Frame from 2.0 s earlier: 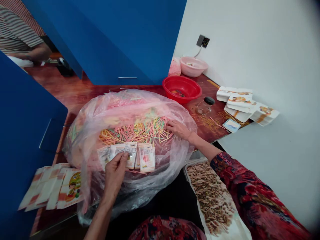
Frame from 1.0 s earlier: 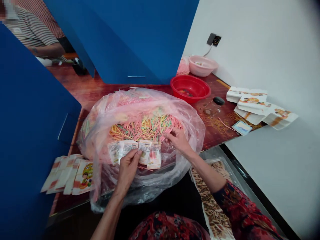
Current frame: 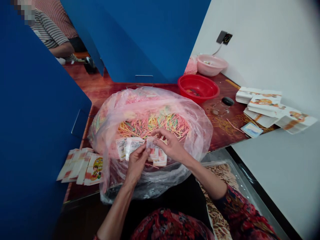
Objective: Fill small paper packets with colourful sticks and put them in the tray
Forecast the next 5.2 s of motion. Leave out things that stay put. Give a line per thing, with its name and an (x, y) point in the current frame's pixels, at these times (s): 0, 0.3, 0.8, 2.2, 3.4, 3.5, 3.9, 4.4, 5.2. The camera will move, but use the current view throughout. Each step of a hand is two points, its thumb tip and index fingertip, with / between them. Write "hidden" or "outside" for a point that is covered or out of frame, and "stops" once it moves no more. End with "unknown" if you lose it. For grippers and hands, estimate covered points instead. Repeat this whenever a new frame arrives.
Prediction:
small white printed packet: (151, 148) (149, 147) (152, 149) (151, 150) (158, 154) (161, 153) stops
small white printed packet: hidden hidden hidden (135, 148) (135, 148) (135, 148) (145, 150) stops
left hand: (152, 148)/(152, 143) (149, 147)/(149, 144) (152, 147)/(151, 146) (152, 149)/(151, 146) (126, 145)/(126, 143) (129, 145)/(128, 144) (144, 148)/(143, 150) stops
right hand: (155, 141)/(152, 136) (158, 139)/(156, 139) (179, 137)/(177, 139) (154, 140)/(153, 141) (155, 140)/(154, 136) (149, 141)/(148, 136) (144, 142)/(151, 147) (186, 129)/(181, 128) (183, 129)/(179, 129)

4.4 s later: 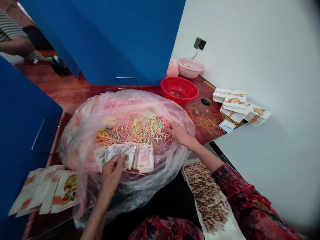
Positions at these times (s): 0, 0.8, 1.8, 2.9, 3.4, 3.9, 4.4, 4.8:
right hand: (170, 131)/(166, 130) (168, 131)/(164, 132) (160, 135)/(159, 134) (161, 129)/(158, 129) (155, 137)/(154, 137) (154, 138)/(150, 136) (156, 131)/(157, 134) (157, 133)/(159, 129)

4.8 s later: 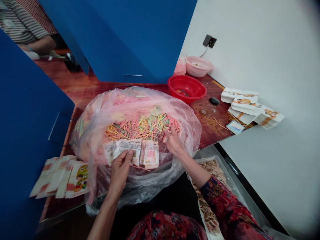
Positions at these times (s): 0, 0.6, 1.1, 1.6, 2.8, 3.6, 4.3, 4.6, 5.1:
small white printed packet: (134, 152) (142, 152) (144, 154) (141, 155) (149, 156) (154, 160) stops
bunch of green and yellow sticks: (164, 133) (161, 138) (150, 140) (143, 147) hidden hidden hidden hidden hidden
left hand: (133, 151)/(135, 153) (140, 154)/(142, 157) (144, 155)/(144, 160) (143, 152)/(145, 150) (123, 152)/(119, 146) (128, 152)/(129, 151) (116, 149)/(118, 152) (118, 149)/(118, 146) (121, 149)/(120, 146)
right hand: (164, 131)/(165, 127) (162, 129)/(162, 122) (149, 128)/(150, 130) (142, 139)/(140, 144) (155, 144)/(154, 146) (136, 143)/(136, 143) (144, 137)/(146, 132) (157, 134)/(159, 128) (159, 136)/(158, 132)

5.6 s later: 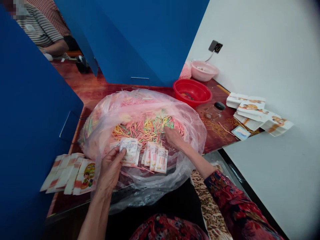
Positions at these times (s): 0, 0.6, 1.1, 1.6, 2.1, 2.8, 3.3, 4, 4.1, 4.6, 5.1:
small white printed packet: (129, 150) (128, 151) (127, 150) (131, 149) (134, 151) (139, 152) (140, 157) (141, 156) (142, 157) (142, 158) (138, 155)
bunch of green and yellow sticks: hidden hidden hidden hidden (167, 130) (166, 135) (163, 138) (158, 144) (156, 142) (148, 145) hidden
left hand: (128, 149)/(125, 146) (126, 150)/(124, 147) (126, 149)/(123, 147) (128, 148)/(126, 146) (132, 149)/(129, 147) (138, 151)/(136, 151) (138, 152)/(139, 154) (140, 154)/(139, 150) (142, 155)/(140, 150) (142, 154)/(142, 149) (136, 151)/(136, 146)
right hand: (167, 133)/(165, 132) (159, 132)/(156, 130) (163, 131)/(160, 131) unknown

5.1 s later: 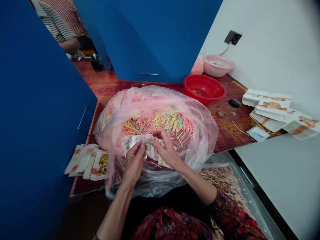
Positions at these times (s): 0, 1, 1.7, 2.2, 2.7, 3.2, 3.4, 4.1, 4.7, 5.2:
small white printed packet: (149, 148) (171, 155) (174, 156) stops
small white printed packet: hidden (142, 147) (144, 148) (150, 148) (149, 147) (148, 146) (146, 146) (152, 146) (156, 148) (156, 147)
bunch of pink sticks: hidden hidden hidden hidden (183, 117) (183, 117) (184, 118) (174, 134) (164, 134) (156, 139)
left hand: (146, 145)/(146, 141) (138, 146)/(135, 142) (144, 147)/(143, 148) (148, 144)/(148, 150) (146, 144)/(146, 147) (146, 145)/(146, 147) (143, 145)/(144, 148) (148, 145)/(149, 145) (153, 147)/(153, 148) (153, 146)/(153, 144)
right hand: (151, 140)/(152, 135) (174, 144)/(172, 144) (151, 142)/(149, 136) (155, 136)/(160, 144) (189, 122)/(184, 122) (184, 122)/(179, 122) (187, 122)/(182, 124) (175, 132)/(176, 135) (161, 135)/(163, 134) (157, 137)/(156, 135)

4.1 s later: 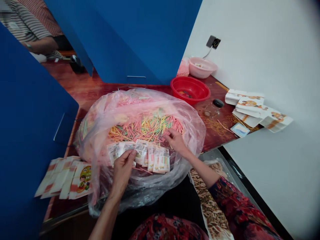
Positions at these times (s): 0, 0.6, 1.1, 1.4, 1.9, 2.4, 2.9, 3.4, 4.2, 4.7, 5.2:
small white printed packet: (141, 152) (145, 154) (143, 154) (138, 149) (137, 148) (141, 147) (145, 153) (159, 159) (160, 161) stops
small white printed packet: hidden hidden hidden hidden hidden hidden hidden (130, 154) (127, 154) (136, 153) (133, 153)
bunch of pink sticks: (163, 137) (151, 139) (143, 146) hidden hidden hidden hidden hidden hidden hidden hidden
left hand: (136, 151)/(137, 151) (141, 154)/(142, 154) (140, 152)/(142, 150) (139, 151)/(139, 146) (136, 150)/(137, 146) (141, 149)/(140, 147) (148, 153)/(147, 149) (125, 154)/(122, 151) (120, 153)/(122, 148) (136, 151)/(138, 157) (131, 150)/(133, 156)
right hand: (164, 136)/(166, 138) (148, 141)/(150, 139) (144, 143)/(142, 141) (139, 150)/(132, 138) (143, 142)/(146, 144) (147, 141)/(148, 139) (146, 144)/(148, 144) (161, 149)/(159, 148) (145, 148)/(143, 142) (138, 146)/(146, 153) (168, 131)/(163, 131)

